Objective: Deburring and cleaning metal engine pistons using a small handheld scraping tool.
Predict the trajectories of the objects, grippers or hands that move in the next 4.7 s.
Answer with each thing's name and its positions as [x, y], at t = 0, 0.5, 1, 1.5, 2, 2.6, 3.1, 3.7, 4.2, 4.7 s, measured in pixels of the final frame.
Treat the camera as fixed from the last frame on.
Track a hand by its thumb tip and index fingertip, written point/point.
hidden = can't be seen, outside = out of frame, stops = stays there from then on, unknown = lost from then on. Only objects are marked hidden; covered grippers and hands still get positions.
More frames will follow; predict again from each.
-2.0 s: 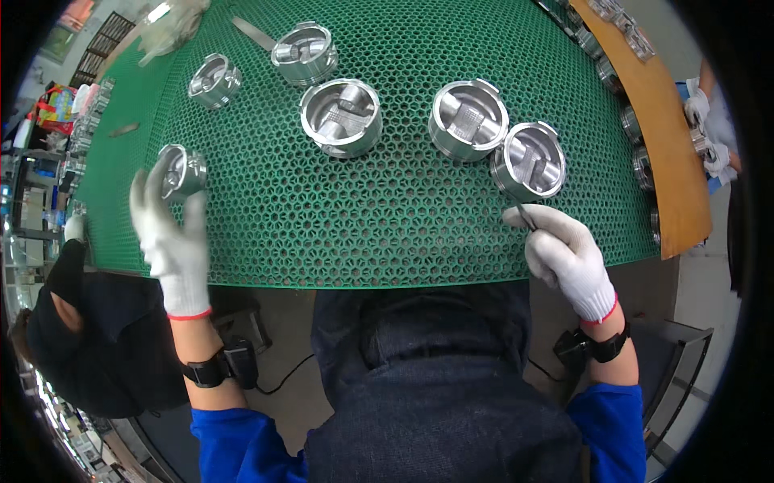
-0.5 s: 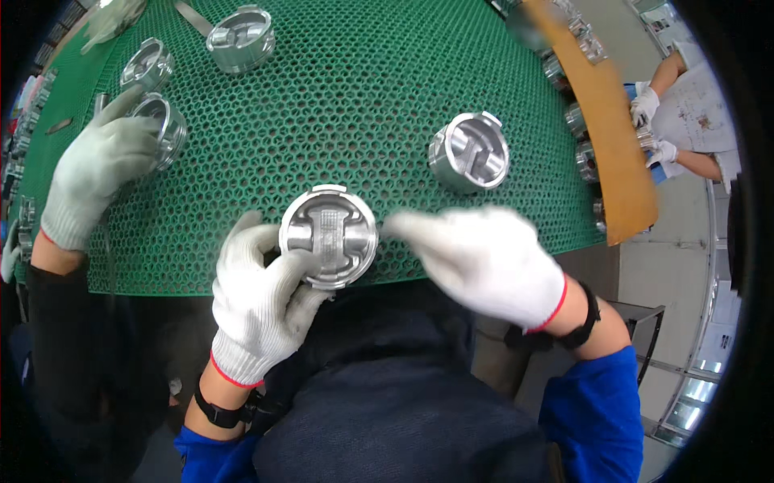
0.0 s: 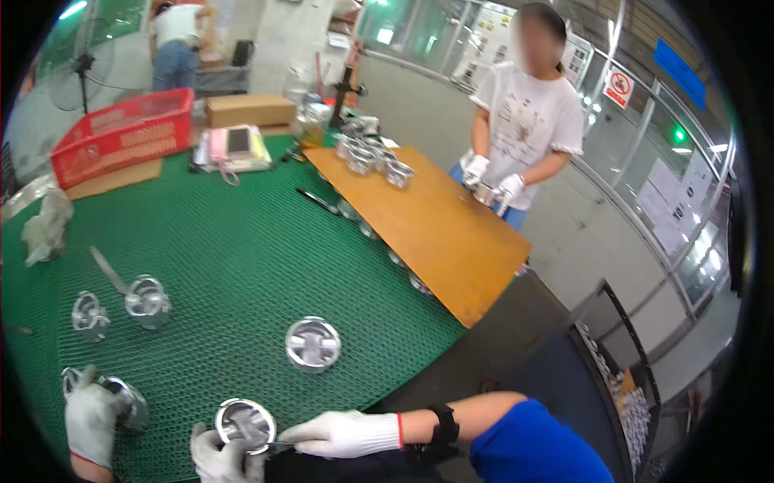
thin metal scraping tool: [282, 443] [308, 382] [308, 380] [316, 380] [300, 395] [277, 417] [319, 375] [279, 395] [275, 428] [451, 220]
silver metal piston: [246, 426] [222, 395] [104, 392] [90, 395] [90, 395] [90, 395] [90, 395] [90, 395] [90, 395] hidden
silver metal piston: [313, 344] [313, 344] [313, 344] [310, 352] [233, 413] [231, 416] [228, 407] [237, 410] [196, 401] [119, 402]
silver metal piston: [484, 193] [484, 193] [484, 193] [484, 193] [484, 193] [484, 193] [484, 193] [484, 193] [484, 193] [445, 232]
left hand: [258, 448]/[249, 440] [242, 430]/[224, 396] [105, 407]/[89, 392] [294, 382]/[292, 368] [246, 447]/[235, 428] [256, 447]/[239, 437] [267, 444]/[226, 408] [255, 444]/[242, 430] [201, 435]/[191, 422] [119, 434]/[91, 413]
right hand: [297, 448]/[269, 434] [323, 389]/[302, 381] [324, 389]/[301, 379] [328, 390]/[305, 381] [319, 399]/[292, 391] [308, 417]/[284, 411] [337, 386]/[308, 373] [311, 394]/[288, 386] [304, 433]/[279, 428] [451, 234]/[449, 219]

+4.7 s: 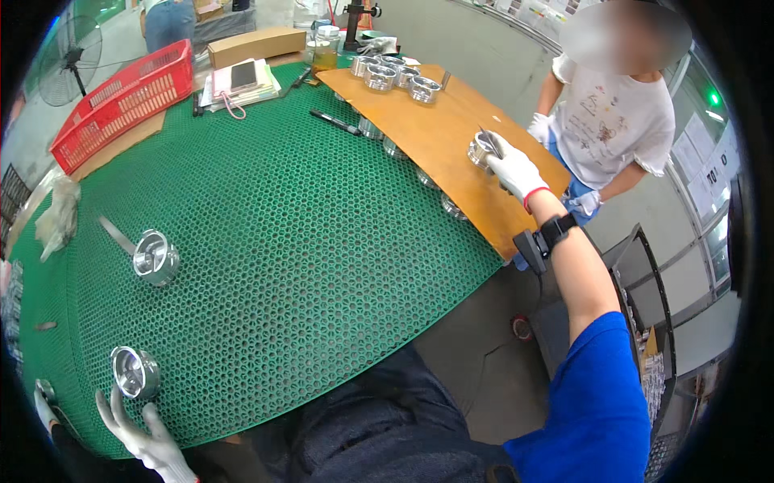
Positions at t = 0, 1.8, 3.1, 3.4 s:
thin metal scraping tool: [490, 139] [304, 402] hidden [527, 331]
silver metal piston: [484, 150] [264, 375] [266, 359] [204, 358]
left hand: [140, 401]/[112, 387] [288, 413]/[268, 392] [287, 396]/[264, 382] [229, 392]/[209, 383]
right hand: [490, 154]/[487, 137] [331, 408]/[307, 402] [365, 351]/[334, 338] [427, 346]/[403, 336]

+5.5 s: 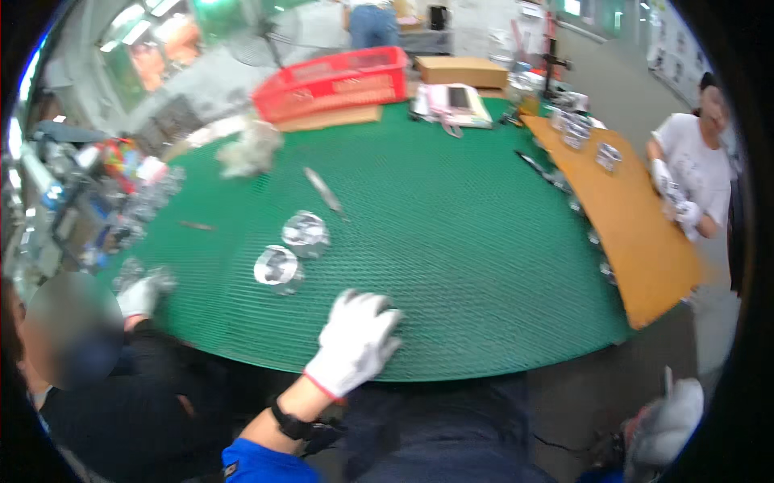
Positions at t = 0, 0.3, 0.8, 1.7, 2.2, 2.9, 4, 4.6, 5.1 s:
thin metal scraping tool: [609, 227] [592, 217] [578, 208] [592, 293] [593, 162] [558, 146] [506, 242] stops
orange-brown board: [629, 217] [629, 217] [626, 209] [617, 241] [593, 232] [593, 232] [593, 232] [615, 248] [619, 199]
bunch of four silver pistons: [583, 135] [583, 135] [583, 135] [583, 135] [571, 161] [563, 162] [454, 228] stops
left hand: [389, 337]/[393, 313] [383, 347]/[385, 326] [387, 353]/[386, 334] [383, 353]/[386, 334] [390, 349]/[390, 330] [383, 352]/[383, 337] [473, 369]/[485, 325] [582, 243]/[585, 242] [601, 213]/[590, 170]

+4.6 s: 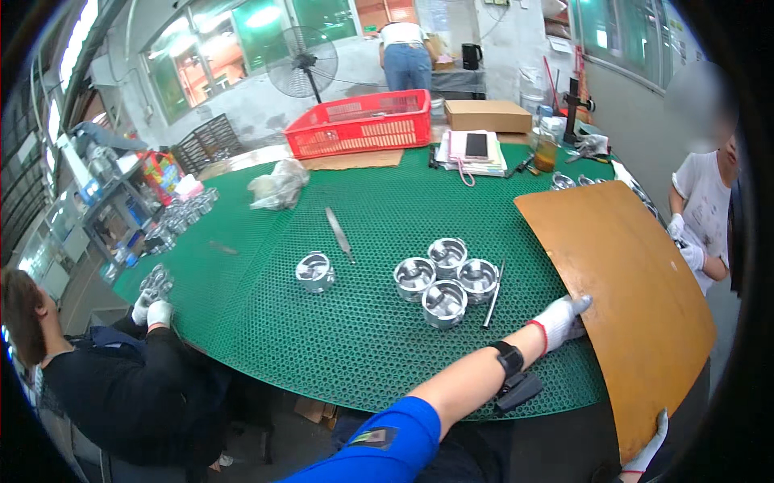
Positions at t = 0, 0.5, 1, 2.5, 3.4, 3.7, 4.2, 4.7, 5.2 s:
orange-brown board: [629, 296] [627, 247] [283, 248] outside outside outside [267, 477] [248, 456] [305, 412]
left hand: [587, 294]/[592, 292] [586, 270]/[582, 221] [176, 456]/[132, 362] outside outside outside outside [251, 460]/[243, 459] [303, 372]/[308, 369]
right hand: [664, 412]/[653, 399] [634, 432]/[629, 417] [536, 332]/[520, 316] outside [292, 464]/[277, 461] [328, 456]/[306, 445] [355, 450]/[339, 442] [397, 445]/[382, 435] [466, 452]/[450, 441]

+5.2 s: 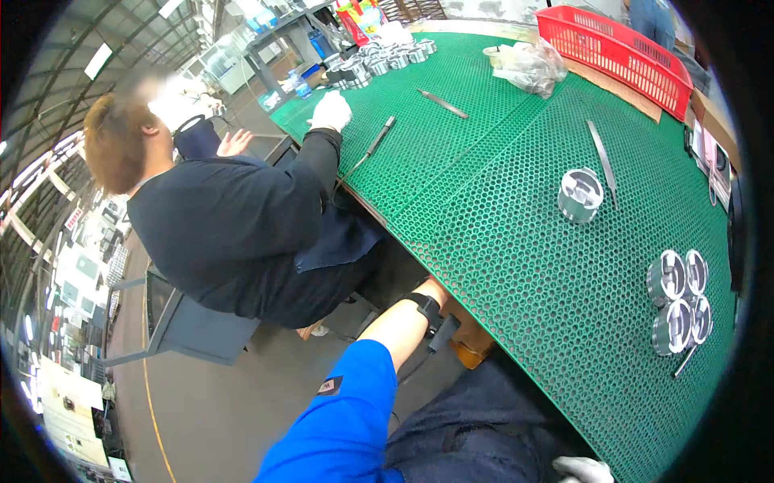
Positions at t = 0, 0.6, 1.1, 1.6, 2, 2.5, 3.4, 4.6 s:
left hand: [470, 282]/[472, 278] [477, 315]/[486, 298] [534, 288]/[534, 265] [550, 294]/[551, 273] unknown
right hand: [565, 480]/[564, 460] [639, 427]/[649, 405] [628, 445]/[636, 423] [642, 423]/[651, 400] [649, 406]/[657, 385] [644, 415]/[653, 394] [635, 432]/[645, 410] [640, 421]/[649, 399]

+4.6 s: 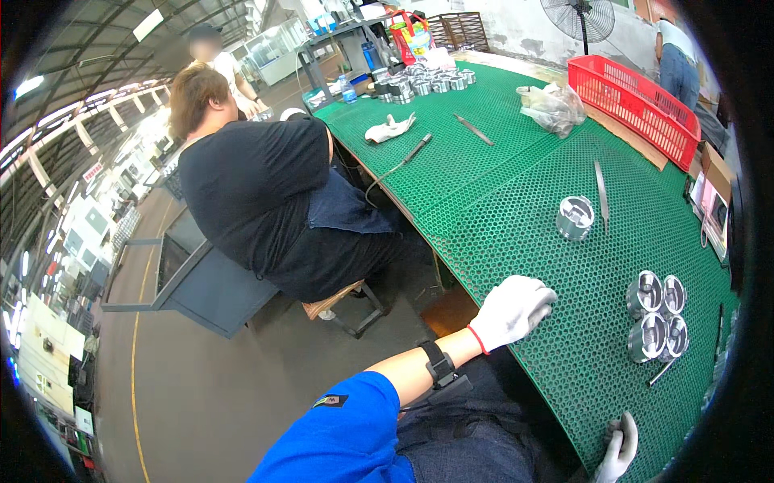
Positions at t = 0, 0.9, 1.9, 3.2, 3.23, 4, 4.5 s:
thin metal scraping tool: [662, 371] [662, 371] [678, 390] [650, 445] [650, 446] [647, 445] [654, 439]
right hand: [615, 432]/[625, 413] [611, 426]/[620, 406] [673, 404]/[689, 376] [647, 452]/[644, 442] [646, 452]/[643, 442] [640, 456]/[640, 440] [644, 450]/[646, 437]

